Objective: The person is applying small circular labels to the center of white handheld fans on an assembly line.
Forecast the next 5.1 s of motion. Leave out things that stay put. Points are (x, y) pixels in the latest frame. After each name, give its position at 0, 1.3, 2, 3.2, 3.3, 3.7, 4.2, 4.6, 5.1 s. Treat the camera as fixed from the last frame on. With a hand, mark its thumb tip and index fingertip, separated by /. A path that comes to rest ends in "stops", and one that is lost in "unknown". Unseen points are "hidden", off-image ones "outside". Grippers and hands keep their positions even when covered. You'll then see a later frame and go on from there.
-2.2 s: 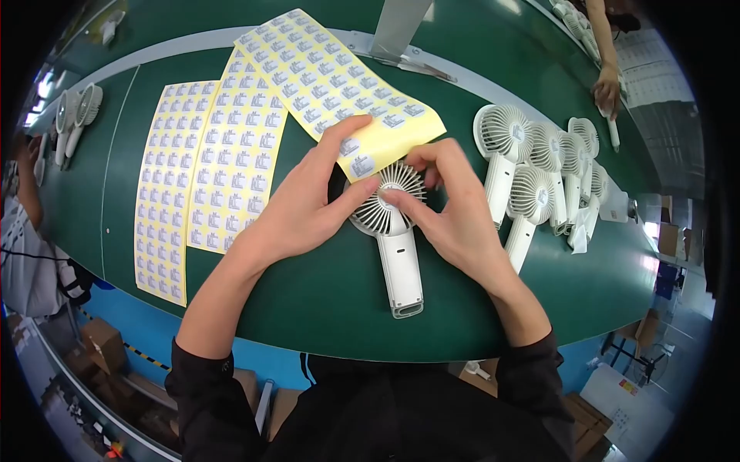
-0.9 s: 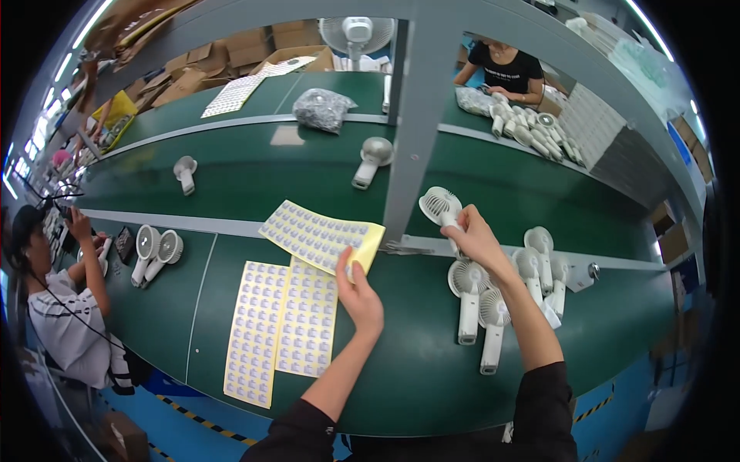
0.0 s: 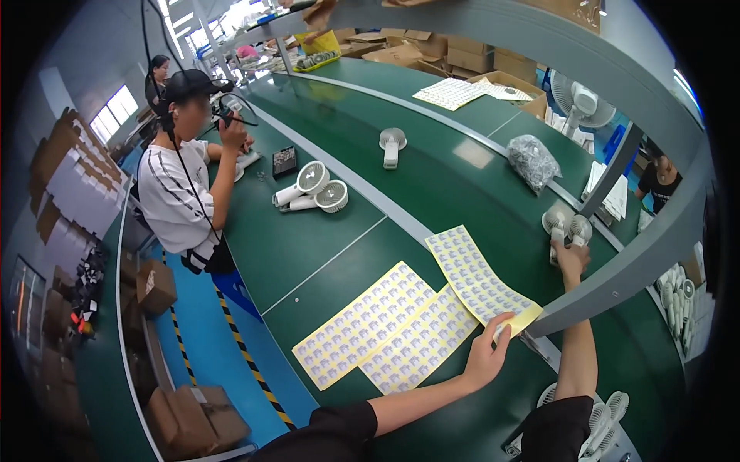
yellow label sheet: (478, 281) (500, 326) (500, 328) (498, 327) (498, 327) (498, 325) (507, 332) (502, 339) (503, 341)
white handheld fan: (579, 233) (617, 355) stops
white handheld fan: (557, 225) (525, 402) (523, 401) (485, 404) (485, 403) (485, 402) (486, 413) (485, 421) (485, 421)
left hand: (508, 328)/(509, 311) (491, 363)/(504, 349) (487, 369)/(501, 363) (470, 350)/(496, 340) (469, 349)/(495, 340) (459, 346)/(487, 346) (484, 363)/(489, 345) (480, 384)/(489, 366) (481, 391)/(491, 375)
right hand: (554, 240)/(565, 250) (506, 410)/(503, 400) (505, 414)/(505, 397) (464, 425)/(490, 412) (465, 425)/(491, 412) (475, 425)/(495, 415) (471, 426)/(479, 431) (487, 405)/(497, 406) (484, 395)/(494, 390)

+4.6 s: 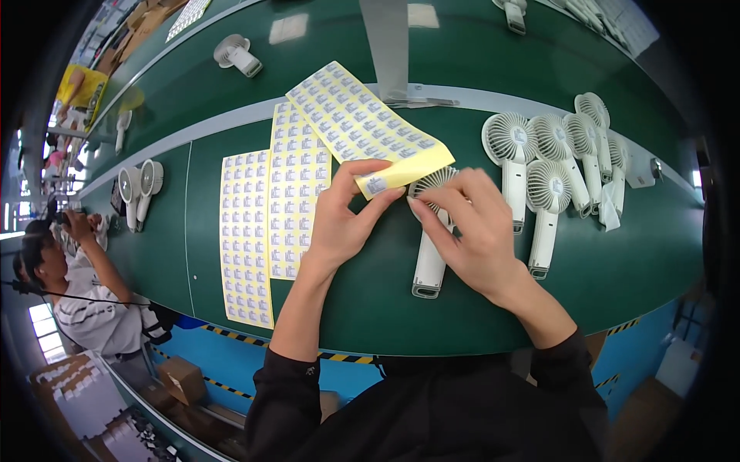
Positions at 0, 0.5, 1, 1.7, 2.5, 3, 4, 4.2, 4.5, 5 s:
yellow label sheet: (368, 127) (371, 128) (362, 125) (363, 125) (325, 122) (296, 123) (305, 114) (309, 117) (336, 113) (373, 131)
white handheld fan: (435, 229) (435, 229) (440, 225) (441, 227) (439, 221) (473, 68) (428, 21) (421, 16) stops
white handheld fan: (237, 54) (237, 54) (237, 54) (237, 54) (237, 54) (237, 54) (378, 1) (472, 8) (527, 159) (449, 203)
small round label: (375, 185) (392, 194) (447, 194) (447, 195) (429, 201) (452, 52) hidden hidden hidden hidden
left hand: (394, 192)/(385, 165) (407, 198)/(400, 172) (422, 201)/(396, 161) (425, 202)/(397, 162) (358, 167)/(349, 151) (340, 161)/(335, 147) (365, 146)/(366, 128) (365, 150)/(366, 132) (387, 152)/(393, 134) (419, 203)/(416, 168)
right hand: (421, 209)/(430, 201) (409, 200)/(408, 186) (459, 196)/(464, 193) (456, 194)/(463, 188) (439, 244)/(459, 178) (477, 86)/(493, 50) (407, 21)/(414, 15) (477, 31)/(482, 28) (510, 157)/(513, 142) (456, 236)/(446, 217)

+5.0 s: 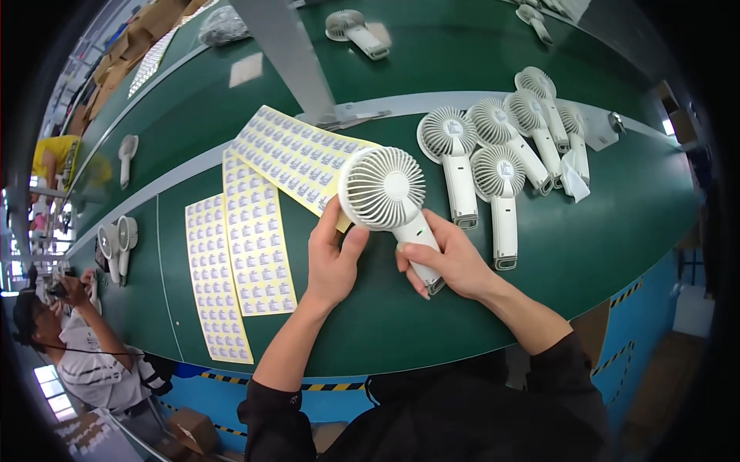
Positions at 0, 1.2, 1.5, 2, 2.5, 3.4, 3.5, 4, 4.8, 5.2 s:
yellow label sheet: (301, 159) (306, 160) (305, 158) (299, 157) (306, 151) (301, 161) (300, 161) (301, 160) (318, 158) (305, 172)
white handheld fan: (399, 214) (378, 230) (371, 246) (369, 248) (377, 246) (369, 244) (369, 243) (388, 247) (400, 258) (400, 258)
white wiping cloth: (573, 179) (573, 179) (573, 179) (573, 179) (573, 179) (389, 240) (393, 238) (584, 181) stops
left hand: (359, 221)/(353, 186) (329, 217)/(336, 190) (265, 211)/(334, 172) (301, 199)/(326, 171) (338, 207)/(333, 178) (345, 202)/(346, 183) (347, 203)/(348, 184) (343, 200)/(343, 184) (326, 202)/(326, 172) (337, 215)/(335, 191)
right hand: (405, 246)/(395, 229) (389, 275)/(385, 258) (387, 276)/(391, 245) (392, 273)/(398, 245) (395, 263)/(402, 241) (410, 256)/(403, 244) (409, 255)/(402, 245) (584, 211)/(600, 191) (422, 219)/(432, 199) (376, 186)/(370, 149)

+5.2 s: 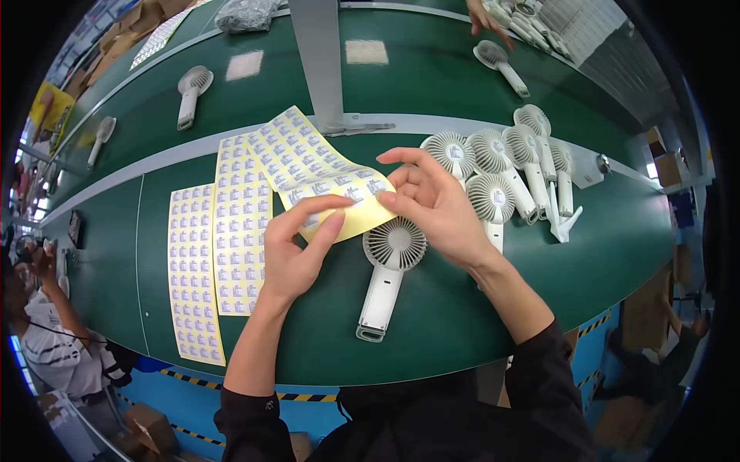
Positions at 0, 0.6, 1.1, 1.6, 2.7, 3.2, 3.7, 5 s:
yellow label sheet: (318, 171) (333, 159) (332, 152) (325, 169) (333, 166) (328, 166) (301, 161) (665, 220)
white handheld fan: (387, 271) (387, 271) (387, 271) (398, 269) (402, 270) (399, 266) (400, 262) (389, 45)
small round label: (377, 187) (357, 201) (407, 193) (412, 241) (407, 240) (402, 235) (400, 234) hidden
left hand: (342, 218)/(343, 195) (323, 208)/(321, 191) (352, 211)/(336, 172) (388, 237)/(359, 176) (392, 242)/(367, 178) (387, 234)/(370, 182) (369, 214)/(346, 170) unknown
right hand: (388, 195)/(384, 159) (361, 216)/(371, 201) (411, 199)/(418, 190) (421, 242)/(427, 238) (417, 242)/(424, 233) (410, 236)/(415, 224) (399, 258)/(420, 204) (348, 61)/(361, 44)

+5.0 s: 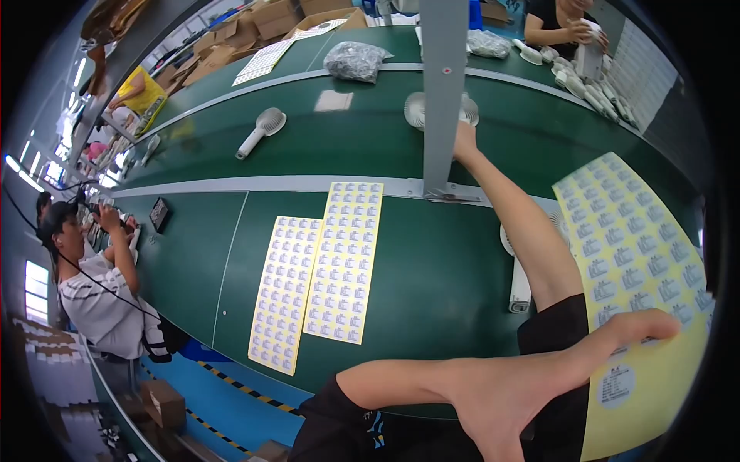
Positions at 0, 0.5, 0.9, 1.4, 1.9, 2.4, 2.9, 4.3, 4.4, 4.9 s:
yellow label sheet: (630, 289) (603, 322) (390, 236) (377, 220) (415, 236) (429, 252) (414, 263) (420, 252) (420, 252) (391, 235)
white handheld fan: (465, 118) (567, 167) stops
white handheld fan: (417, 112) (538, 181) (566, 255) (561, 264) (522, 283) (443, 322) (446, 310) (439, 312) (438, 309) (447, 301)
left hand: outside/(676, 364) (515, 455)/(548, 256) (361, 261)/(344, 221) (383, 257)/(394, 236) (434, 292)/(430, 256) (470, 343)/(466, 296) (460, 324)/(453, 297) (412, 308)/(433, 282) (411, 304)/(433, 281) (389, 255)/(392, 236)
right hand: (430, 131)/(441, 116) (539, 195)/(528, 195) (571, 261)/(552, 264) (567, 277)/(545, 279) (537, 293)/(505, 306) (450, 361)/(444, 351) (436, 347)/(434, 327) (437, 342)/(459, 321) (438, 341)/(461, 320) (442, 337)/(458, 320)

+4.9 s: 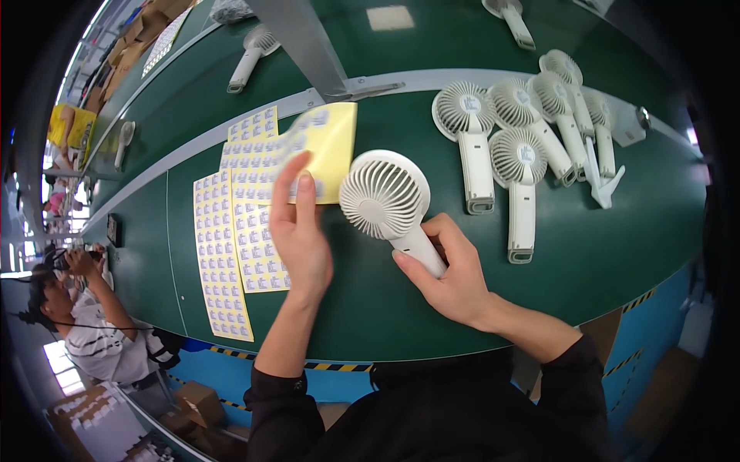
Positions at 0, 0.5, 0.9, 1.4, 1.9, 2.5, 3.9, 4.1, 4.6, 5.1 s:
yellow label sheet: (298, 156) (321, 168) (299, 152) (298, 152) (273, 156) (276, 155) (298, 152) (304, 148) (316, 127) (245, 182)
white handheld fan: (397, 216) (409, 224) (409, 224) (409, 224) (403, 222) (396, 226) (390, 229) (398, 226) (444, 171) (487, 178)
small round label: hidden (395, 173) (365, 173) (364, 170) (370, 207) hidden (370, 201) (383, 192) (420, 134) (468, 140)
left hand: (299, 179)/(304, 156) (334, 212)/(349, 194) (338, 199)/(333, 170) (337, 192)/(336, 171) (356, 207)/(313, 142) (359, 185)/(315, 138) (354, 209)/(319, 143) (360, 197)/(325, 141) (387, 139)/(347, 98) (250, 217)/(246, 192)
right hand: (397, 263)/(412, 238) (417, 188)/(412, 154) (376, 192)/(366, 155) (383, 179)/(370, 159) (387, 204)/(383, 195) unknown

